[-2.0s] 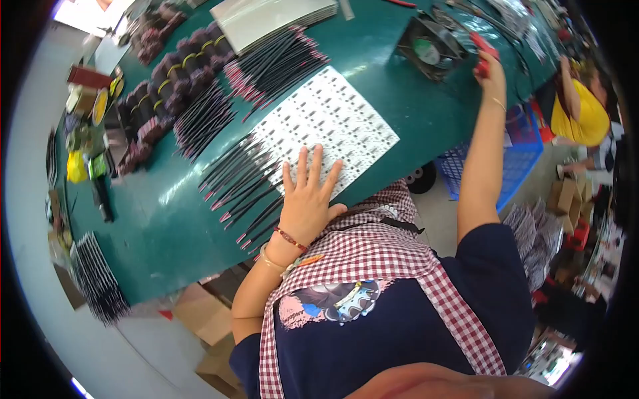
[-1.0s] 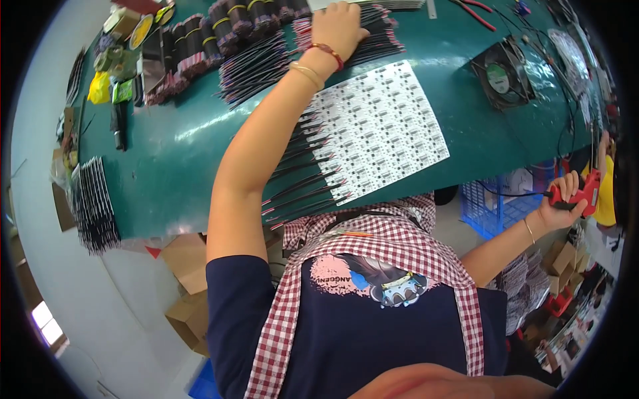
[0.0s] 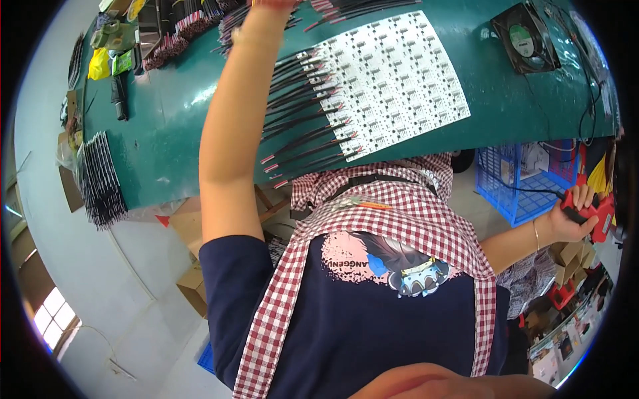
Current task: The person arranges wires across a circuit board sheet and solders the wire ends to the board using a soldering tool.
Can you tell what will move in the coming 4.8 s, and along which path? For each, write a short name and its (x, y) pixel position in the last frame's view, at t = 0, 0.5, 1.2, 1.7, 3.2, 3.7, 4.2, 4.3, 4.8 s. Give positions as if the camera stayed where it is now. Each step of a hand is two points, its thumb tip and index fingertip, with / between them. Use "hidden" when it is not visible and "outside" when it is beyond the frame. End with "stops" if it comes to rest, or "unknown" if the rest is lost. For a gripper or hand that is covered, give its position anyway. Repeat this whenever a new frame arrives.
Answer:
red soldering gun: (603, 214) (606, 192) (606, 166) (601, 188) (576, 140) (518, 126) (452, 146) (448, 149) (444, 159)
bunch of black wires with blue and pink tips: hidden hidden hidden hidden (230, 43) (318, 96) (334, 96) (334, 97) (340, 96)
left hand: outside outside (303, 22)/(299, 14) outside (224, 31)/(223, 29) (332, 106)/(321, 101) (342, 103)/(331, 100) stops
right hand: (594, 224)/(597, 196) (601, 201)/(597, 159) (597, 176)/(593, 136) (590, 195)/(590, 161) (565, 155)/(559, 122) (521, 152)/(498, 113) (440, 171)/(434, 151) (435, 173)/(431, 155) (430, 180)/(425, 169)

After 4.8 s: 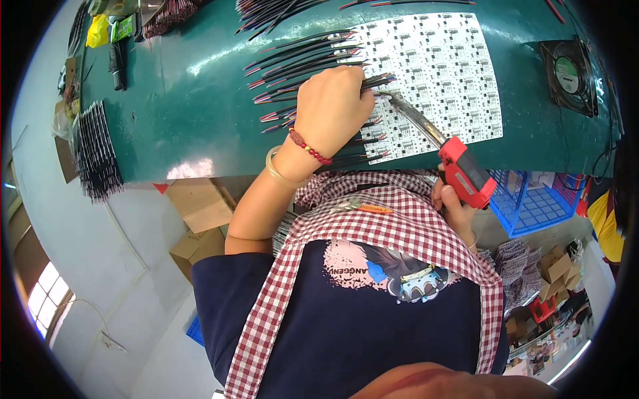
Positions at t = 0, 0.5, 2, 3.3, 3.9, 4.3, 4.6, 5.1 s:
red soldering gun: (459, 167) (457, 167) (466, 172) (460, 183) (467, 184) (459, 183) stops
bunch of black wires with blue and pink tips: (363, 85) (363, 85) (366, 89) (370, 99) (372, 99) stops
left hand: (364, 90)/(353, 92) (363, 91)/(353, 93) (367, 98)/(355, 92) (372, 107)/(359, 103) (373, 105)/(359, 102) (373, 109)/(360, 105) stops
right hand: (443, 186)/(439, 173) (437, 188)/(435, 175) (450, 195)/(445, 167) (438, 201)/(437, 190) (446, 203)/(442, 201) (441, 204)/(441, 182) (443, 201)/(438, 197) (436, 204)/(435, 198)

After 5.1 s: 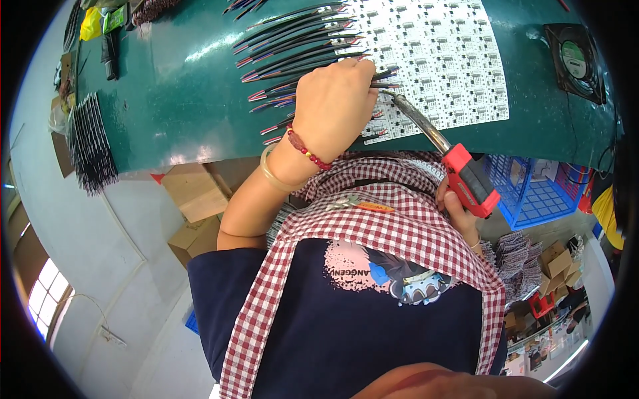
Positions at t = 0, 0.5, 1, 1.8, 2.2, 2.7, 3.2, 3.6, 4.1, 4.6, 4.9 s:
red soldering gun: (463, 175) (473, 178) (490, 188) (467, 181) (475, 187) (467, 187) (476, 189) (484, 200) (467, 195) (474, 199) (467, 195)
bunch of black wires with blue and pink tips: (373, 78) (375, 79) (359, 107) (374, 97) (374, 95) (381, 103) (379, 104) (372, 130) (374, 128) (378, 120) (378, 120)
left hand: (372, 89)/(362, 82) (371, 89)/(363, 82) (368, 110)/(364, 103) (373, 101)/(359, 99) (374, 103)/(362, 99) (374, 107)/(368, 103) (375, 107)/(370, 100) (375, 130)/(369, 124) (372, 127)/(366, 124) (374, 122)/(364, 118) (373, 122)/(364, 119)
right hand: (440, 194)/(439, 188) (453, 197)/(447, 185) (474, 208)/(470, 175) (448, 203)/(444, 195) (457, 207)/(450, 200) (445, 208)/(443, 198) (455, 210)/(448, 202) (467, 220)/(462, 191) (448, 215)/(447, 208) (453, 217)/(451, 209) (447, 215)/(446, 209)

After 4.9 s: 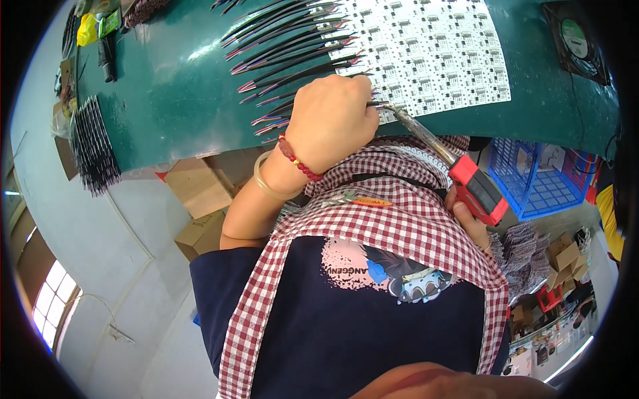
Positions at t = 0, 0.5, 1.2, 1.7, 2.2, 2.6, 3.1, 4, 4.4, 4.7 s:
red soldering gun: (470, 184) (478, 188) (478, 191) (488, 194) (503, 180) (529, 175) (556, 177) (566, 158) (569, 165) (572, 170)
left hand: (366, 107)/(356, 105) (365, 106)/(357, 102) (371, 109)/(362, 106) (369, 110)/(359, 107) (280, 61)/(274, 63) outside outside unknown
right hand: (449, 205)/(449, 199) (456, 208)/(454, 204) (452, 210)/(452, 203) (468, 213)/(457, 207) (485, 204)/(478, 166) (516, 193)/(509, 161) (539, 192)/(536, 160) (548, 169)/(546, 141) (560, 170)/(556, 138) (560, 173)/(555, 141)

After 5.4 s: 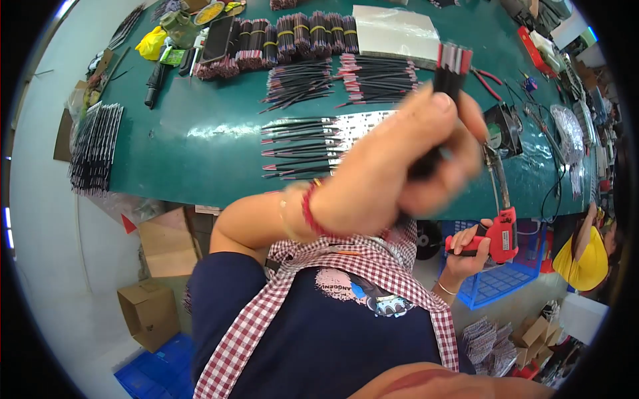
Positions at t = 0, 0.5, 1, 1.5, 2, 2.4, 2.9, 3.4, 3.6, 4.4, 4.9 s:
red soldering gun: (502, 231) (502, 205) (451, 162) (421, 151) (422, 150) (422, 150) (429, 151) (422, 159) (430, 162) (416, 166) (417, 167)
bunch of black wires with red and white tips: (443, 100) (341, 73) (342, 109) (344, 113) (345, 112) stops
left hand: (435, 89)/(462, 126) (352, 75)/(348, 70) (347, 120)/(342, 117) (346, 122)/(334, 121) (347, 120)/(333, 120) (347, 120)/(333, 120) (346, 120)/(335, 119) (347, 121)/(336, 121) (347, 122)/(336, 120) (349, 120)/(342, 117) (348, 120)/(341, 118)
right hand: (491, 240)/(486, 218) (495, 221)/(481, 197) (444, 177)/(436, 168) (414, 166)/(409, 162) (414, 169)/(409, 170) (414, 169)/(409, 169) (425, 163)/(414, 162) (412, 176)/(407, 179) (418, 176)/(412, 172) (408, 181)/(403, 197) (405, 185)/(400, 180)

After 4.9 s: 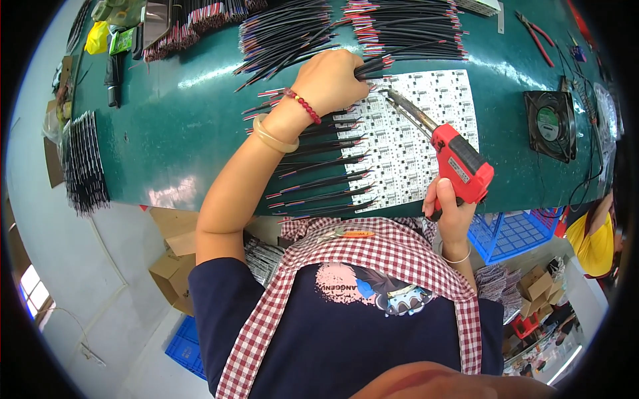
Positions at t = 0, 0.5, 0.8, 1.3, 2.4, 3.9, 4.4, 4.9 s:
red soldering gun: (455, 158) (490, 163) (485, 167) (486, 169) (491, 185) (457, 175) (463, 176) (457, 175)
bunch of black wires with red and white tips: (363, 70) (363, 75) (359, 79) (221, 144) (341, 96) (358, 101) (362, 94) (364, 101)
left hand: (363, 85)/(352, 78) (361, 89)/(348, 83) (362, 92)/(348, 87) (221, 125)/(229, 119) (356, 96)/(347, 110) (360, 111)/(345, 111) (365, 107)/(345, 111) (365, 108)/(348, 110)
right hand: (438, 181)/(432, 170) (487, 182)/(464, 165) (481, 185)/(460, 168) (482, 186)/(462, 170) (487, 210)/(465, 182) (444, 198)/(438, 185) (450, 198)/(442, 181) (443, 197)/(436, 197)

